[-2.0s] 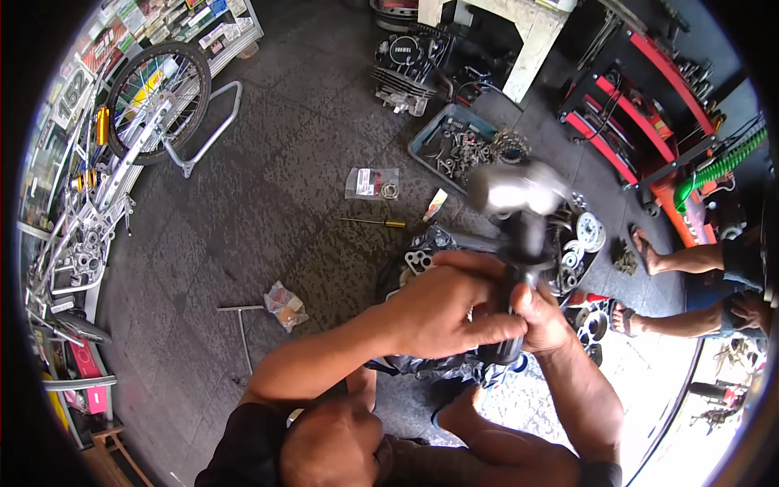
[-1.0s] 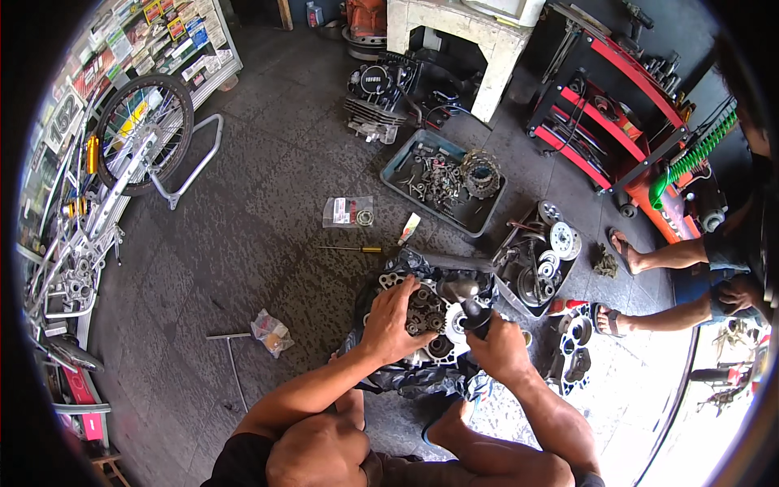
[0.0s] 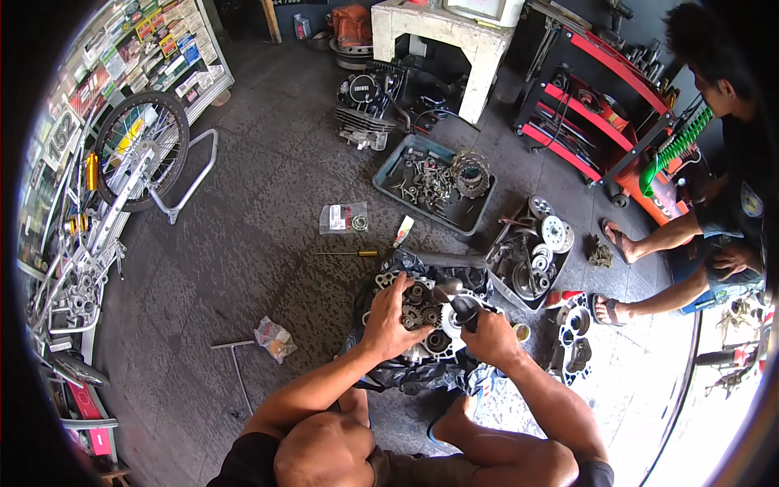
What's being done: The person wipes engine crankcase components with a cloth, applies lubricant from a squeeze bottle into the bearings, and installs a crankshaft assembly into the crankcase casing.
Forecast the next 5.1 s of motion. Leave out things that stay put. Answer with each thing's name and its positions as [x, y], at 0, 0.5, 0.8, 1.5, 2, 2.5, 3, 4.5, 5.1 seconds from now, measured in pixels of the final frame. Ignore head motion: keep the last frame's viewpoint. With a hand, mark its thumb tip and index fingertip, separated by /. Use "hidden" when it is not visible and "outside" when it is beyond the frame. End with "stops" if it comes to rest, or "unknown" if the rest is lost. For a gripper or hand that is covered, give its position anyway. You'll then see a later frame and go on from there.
ball-peen hammer with black handle: [459, 304] [422, 298] [416, 293] [299, 271] [308, 297] stops
left hand: [430, 330]/[402, 272] [430, 327]/[382, 275] [413, 332]/[389, 288] [306, 250]/[317, 257] [329, 294]/[316, 302] [275, 346]/[277, 347] [313, 328]/[312, 326] [417, 324]/[398, 318] [366, 315]/[341, 329]
right hand: [466, 331]/[480, 320] [444, 324]/[455, 306] [426, 325]/[435, 316] [440, 333]/[469, 268] [490, 358]/[503, 303] [495, 314]/[499, 300] [506, 321]/[508, 316] [424, 316]/[436, 319] [447, 320]/[456, 326]

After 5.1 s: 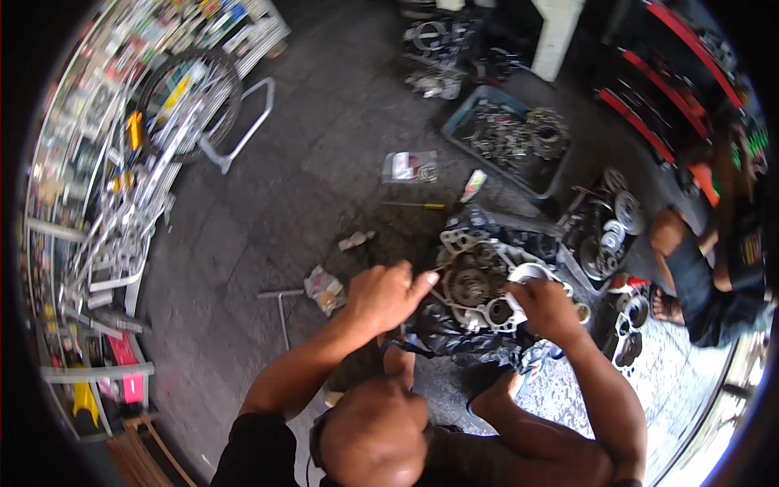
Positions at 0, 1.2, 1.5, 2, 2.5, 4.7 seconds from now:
yellowish cloth rag: [333, 398] [333, 398] hidden hidden hidden [482, 461]
left hand: [432, 274]/[402, 286] [339, 372]/[337, 373] [340, 321]/[333, 323] [389, 228]/[386, 222] [348, 247]/[347, 243] outside/[456, 473]
right hand: [517, 290]/[524, 298] [632, 282]/[581, 293] [613, 293]/[592, 288] [577, 394]/[565, 397] [595, 364]/[586, 365] [516, 467]/[517, 432]

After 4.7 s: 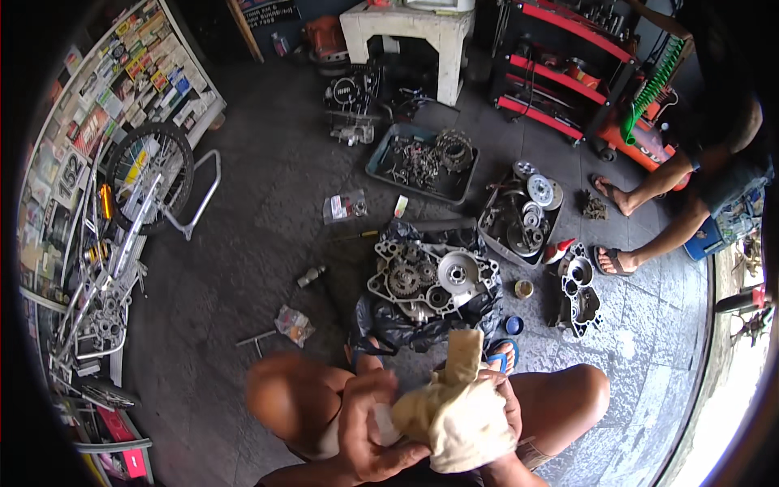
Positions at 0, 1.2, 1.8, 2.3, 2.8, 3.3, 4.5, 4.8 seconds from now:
yellowish cloth rag: [456, 414] [410, 395] [424, 410] [441, 393] [464, 391] [463, 377] [476, 370] [468, 288]
left hand: [430, 419]/[413, 398] [412, 371]/[441, 376] [420, 364]/[423, 377] [447, 392]/[429, 368] [459, 363]/[463, 374] [459, 365]/[456, 359] [443, 352]/[460, 354] [444, 353]/[458, 356]
right hand: [479, 400]/[470, 372] [425, 391]/[436, 376] [434, 394]/[433, 397] [443, 382]/[451, 368] [464, 374]/[447, 375] [450, 390]/[447, 373] [460, 366]/[465, 351] [454, 297]/[453, 282]

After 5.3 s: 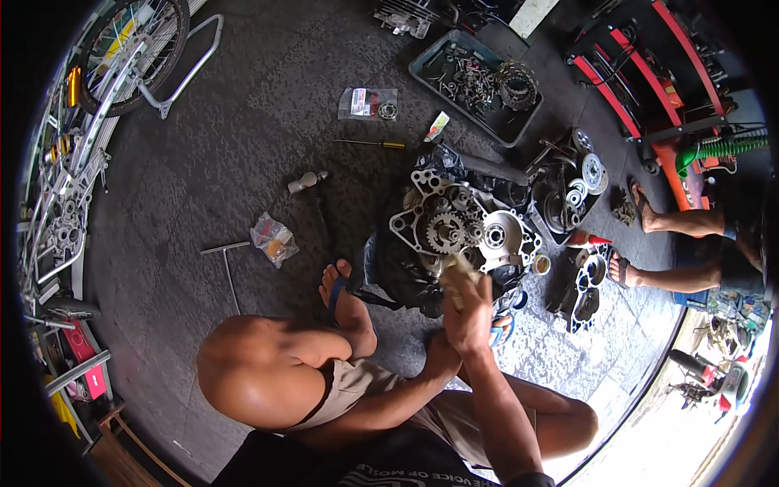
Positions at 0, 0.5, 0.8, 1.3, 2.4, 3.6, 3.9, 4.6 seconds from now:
yellowish cloth rag: [459, 275] [437, 268] [401, 207] [469, 283] [515, 284] [484, 348] [455, 343] [529, 264]
left hand: [462, 329]/[467, 330] [376, 340]/[384, 346] [297, 345]/[305, 353] [449, 342]/[449, 355] [475, 341]/[475, 345] [464, 322]/[466, 329] [452, 322]/[461, 334] [523, 277]/[542, 287]
right hand: [462, 287]/[461, 263] [437, 285]/[431, 256] [403, 248]/[400, 213] [478, 300]/[466, 269] [531, 289]/[521, 279] [497, 332]/[488, 329] [459, 350]/[460, 339] [539, 248]/[544, 247]

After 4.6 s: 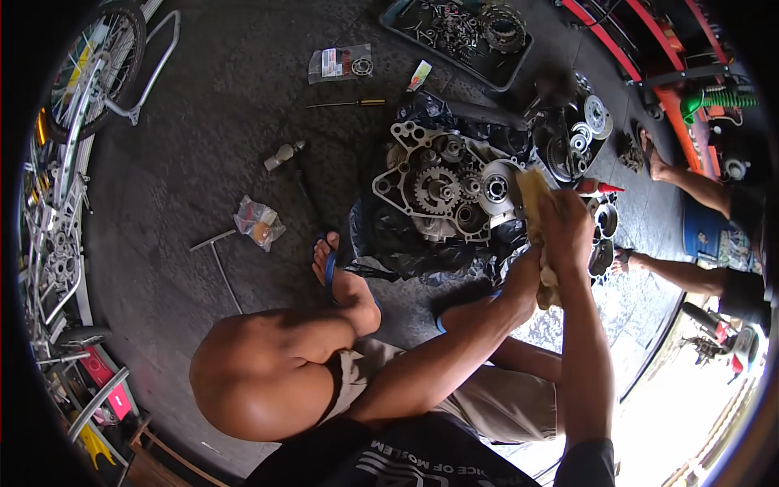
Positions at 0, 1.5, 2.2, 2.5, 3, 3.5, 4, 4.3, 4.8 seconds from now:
yellowish cloth rag: [537, 219] [542, 275] [525, 261] [521, 261] [519, 258] [519, 257] [515, 259] [514, 260] [522, 273]
left hand: [532, 234]/[553, 243] [545, 262]/[556, 270] [531, 253]/[547, 261] [530, 255]/[546, 263] [526, 258]/[542, 264] [524, 259]/[540, 265] [523, 262]/[539, 266] [521, 263]/[537, 266] [517, 260]/[534, 263]
right hand: [547, 201]/[552, 199] [546, 293]/[545, 283] [517, 174]/[527, 168] [521, 176]/[528, 171] [522, 177]/[526, 169] [528, 182]/[527, 172] [525, 179]/[525, 171] [522, 178]/[525, 169] [516, 179]/[524, 169]

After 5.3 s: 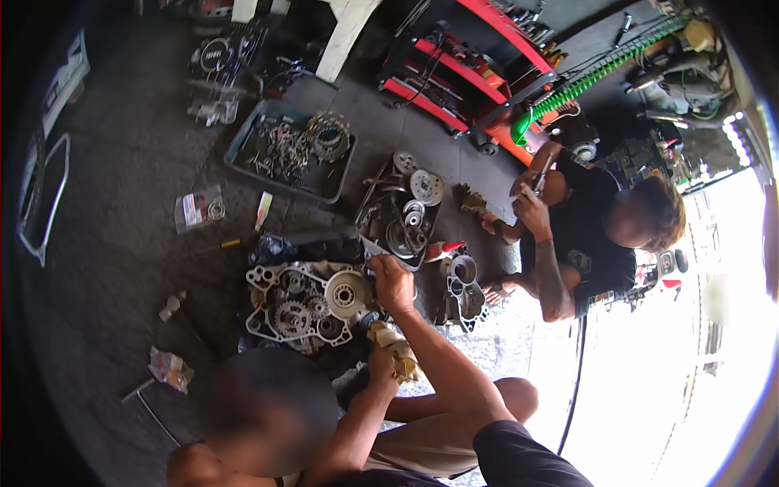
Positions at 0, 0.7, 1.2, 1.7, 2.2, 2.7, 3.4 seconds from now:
yellowish cloth rag: [394, 348] [435, 355] [470, 340] [422, 358] [412, 373] [392, 395] [432, 386]
left hand: [379, 334]/[394, 335] [429, 348]/[433, 352] [470, 356]/[463, 346] [410, 339]/[420, 345] [413, 355]/[424, 366] [390, 375]/[393, 378] [424, 370]/[424, 378]
right hand: [379, 262]/[380, 262] [429, 385]/[431, 361] [449, 344]/[446, 332] [427, 365]/[435, 346] [497, 245]/[497, 238] [515, 213]/[516, 216] [495, 190]/[492, 199]

